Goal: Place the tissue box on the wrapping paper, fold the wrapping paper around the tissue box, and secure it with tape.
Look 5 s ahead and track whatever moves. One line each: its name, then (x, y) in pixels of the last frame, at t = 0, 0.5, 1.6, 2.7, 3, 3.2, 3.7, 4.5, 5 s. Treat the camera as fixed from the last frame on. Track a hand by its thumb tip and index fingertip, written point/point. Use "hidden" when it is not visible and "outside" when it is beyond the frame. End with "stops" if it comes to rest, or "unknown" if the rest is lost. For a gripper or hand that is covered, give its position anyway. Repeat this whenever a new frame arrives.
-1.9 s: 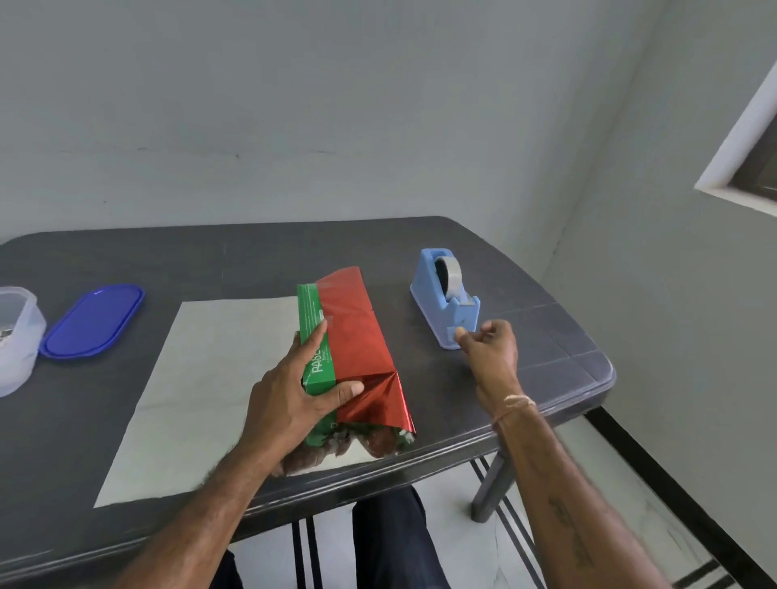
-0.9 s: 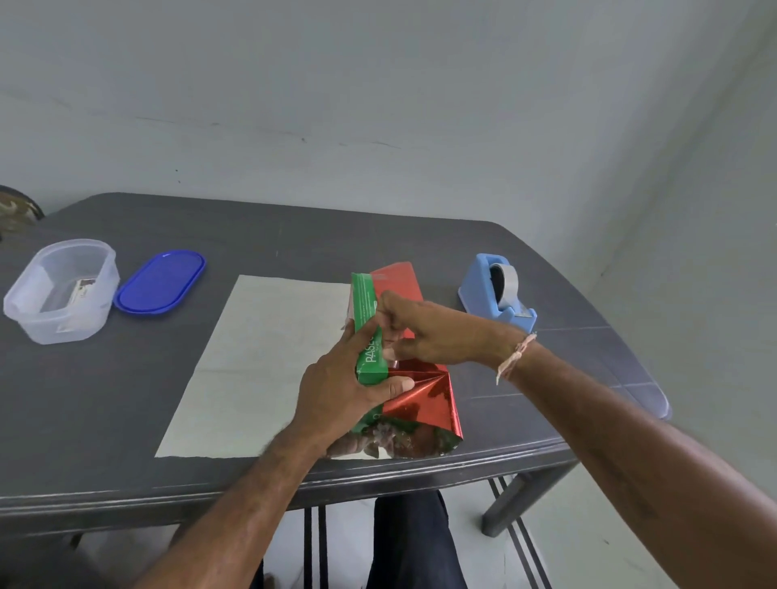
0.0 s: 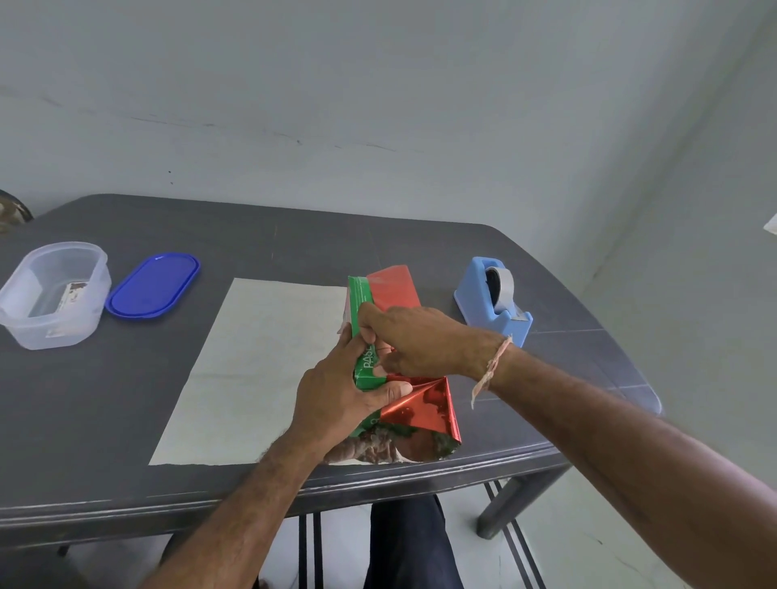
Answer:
red foil wrapping paper: (297, 367) (297, 368) (298, 367) (303, 366) (297, 362) (296, 364) (321, 373) (321, 376) (318, 367)
left hand: (411, 382)/(374, 321) (413, 386)/(372, 321) (412, 384)/(375, 314) (412, 382)/(374, 310) (354, 330)/(363, 312) (358, 334)/(363, 312) (272, 349)/(205, 347) (254, 363)/(227, 376) (245, 340)/(239, 336)
right hand: (374, 359)/(365, 331) (374, 359)/(361, 321) (381, 355)/(396, 329) (391, 344)/(403, 320) (401, 334)/(419, 313) (376, 340)/(406, 319) (349, 350)/(405, 307) (348, 351)/(409, 305) (349, 351)/(412, 304)

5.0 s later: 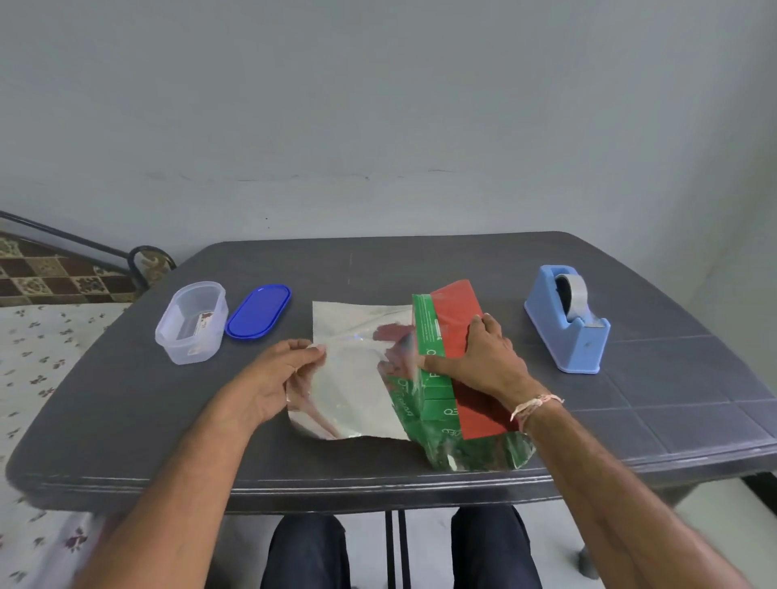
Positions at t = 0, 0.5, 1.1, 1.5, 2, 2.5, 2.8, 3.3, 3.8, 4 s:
red foil wrapping paper: (388, 376) (399, 370) (457, 381) (465, 379) (460, 374) (459, 376) (460, 378) (443, 368) (402, 364) (389, 367)
left hand: (326, 353)/(322, 350) (369, 317)/(370, 282) (487, 335)/(456, 283) (475, 271)/(467, 291) (466, 337)/(432, 301) (473, 342)/(433, 300) (473, 341)/(432, 300) (447, 328)/(412, 296) (374, 324)/(363, 295) (364, 328)/(359, 301)
right hand: (414, 361)/(474, 315) (417, 359)/(472, 318) (501, 300)/(477, 322) (475, 300)/(478, 342) (478, 328)/(489, 341) (482, 328)/(486, 340) (481, 335)/(481, 348) (455, 308)/(469, 326) (379, 305)/(393, 318) (367, 307)/(380, 322)

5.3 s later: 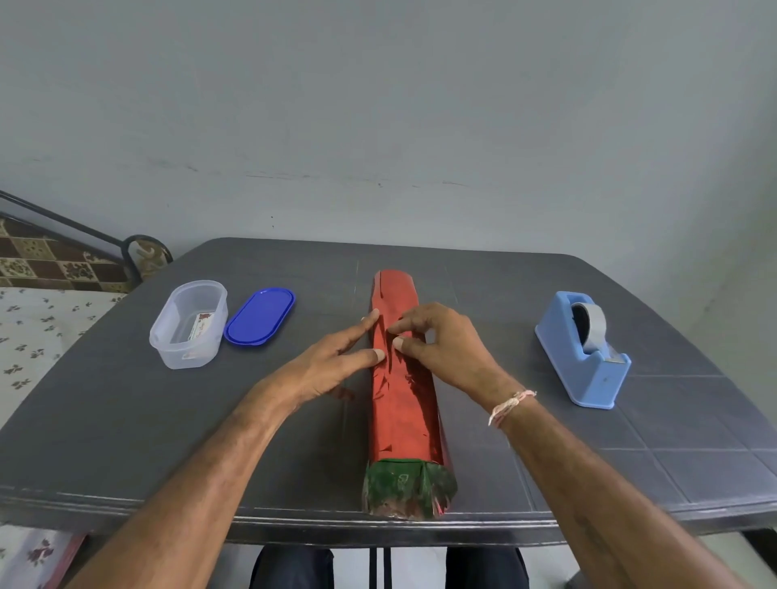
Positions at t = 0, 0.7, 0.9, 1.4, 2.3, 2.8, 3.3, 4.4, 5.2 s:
blue tape dispenser: (583, 350) (583, 350) (583, 350) (583, 350) (583, 350) (583, 350) (578, 340) (515, 333) (516, 336)
left hand: (384, 351)/(379, 306) (387, 352)/(375, 307) (388, 352)/(379, 305) (390, 351)/(381, 306) (392, 348)/(390, 315) stops
right hand: (397, 341)/(390, 328) (386, 326)/(390, 338) (376, 323)/(390, 339) (389, 332)/(403, 350) (396, 335)/(386, 330) (404, 334)/(394, 325) (565, 358)/(652, 359) (532, 333)/(541, 338) (544, 324)/(545, 336)

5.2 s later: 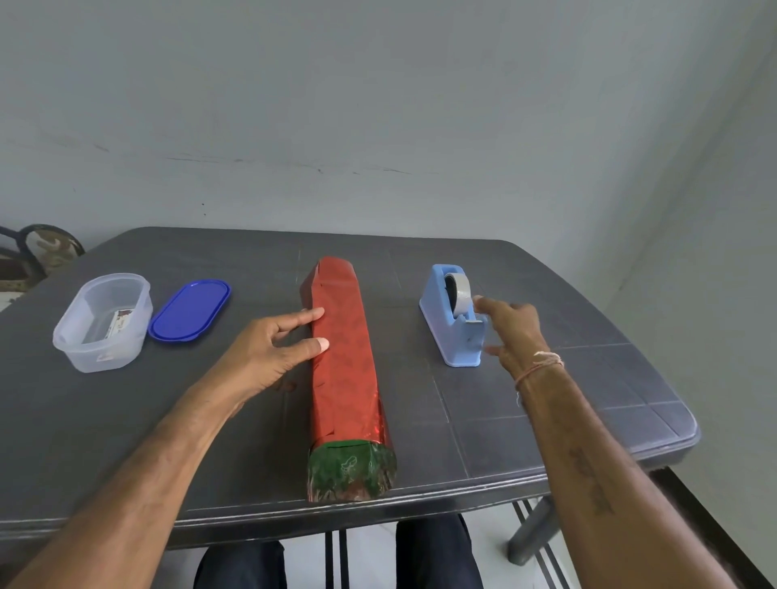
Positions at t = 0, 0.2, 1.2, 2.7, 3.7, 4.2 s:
piece of clear tape: hidden hidden (469, 318) (438, 332) (325, 321) (325, 324)
right hand: (477, 304)/(479, 316) (475, 301)/(475, 311) (472, 323)/(476, 332) (441, 336)/(434, 347) (307, 318)/(327, 321) (309, 322)/(329, 321)

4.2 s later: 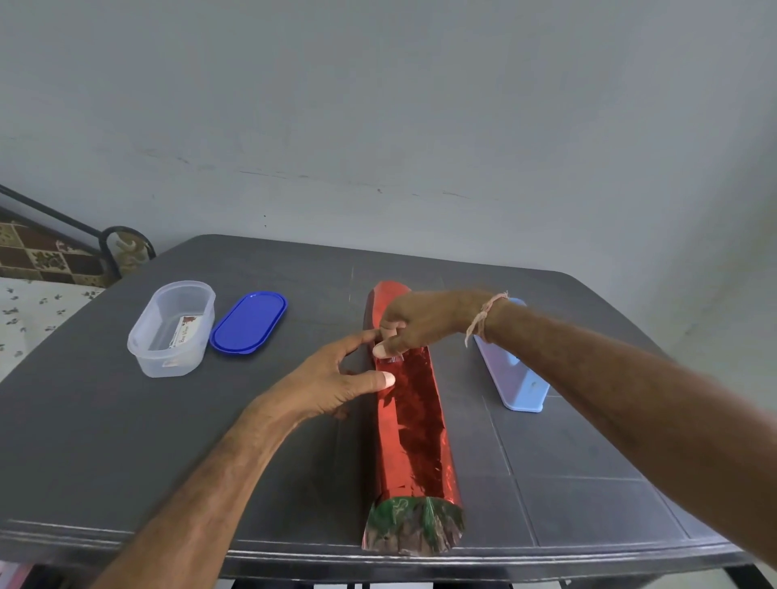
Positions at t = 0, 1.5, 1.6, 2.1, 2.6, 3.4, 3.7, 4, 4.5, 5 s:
right hand: (372, 351)/(393, 352) (381, 350)/(417, 343) (392, 350)/(420, 346) (397, 356)/(417, 343) (541, 346)/(552, 343) (536, 355)/(538, 358) (538, 360)/(538, 366) (539, 368)/(545, 375) (545, 375)/(542, 383) (539, 376)/(534, 386)

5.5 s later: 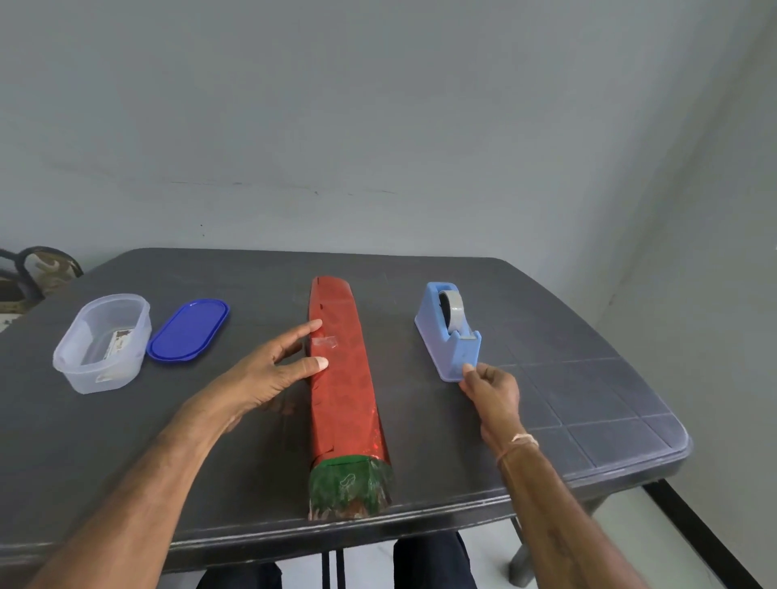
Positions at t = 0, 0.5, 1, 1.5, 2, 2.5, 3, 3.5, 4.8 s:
red foil wrapping paper: (342, 389) (344, 390) (346, 391) (346, 391) (345, 380) (344, 375) stops
piece of clear tape: (466, 367) (393, 331) (335, 295) (340, 291) (340, 279) (315, 288) (315, 296) stops
left hand: (329, 359)/(326, 314) (332, 357)/(326, 313) (331, 354)/(324, 309) (327, 320)/(330, 310) (330, 319)/(327, 290) (329, 319)/(328, 289) (329, 317)/(330, 294) stops
right hand: (462, 370)/(461, 387) (399, 336)/(392, 349) (346, 303)/(342, 306) (349, 303)/(344, 303) (345, 290)/(342, 297) (319, 288)/(328, 298) (316, 296)/(327, 300) (313, 303)/(327, 298) (339, 298)/(343, 282)

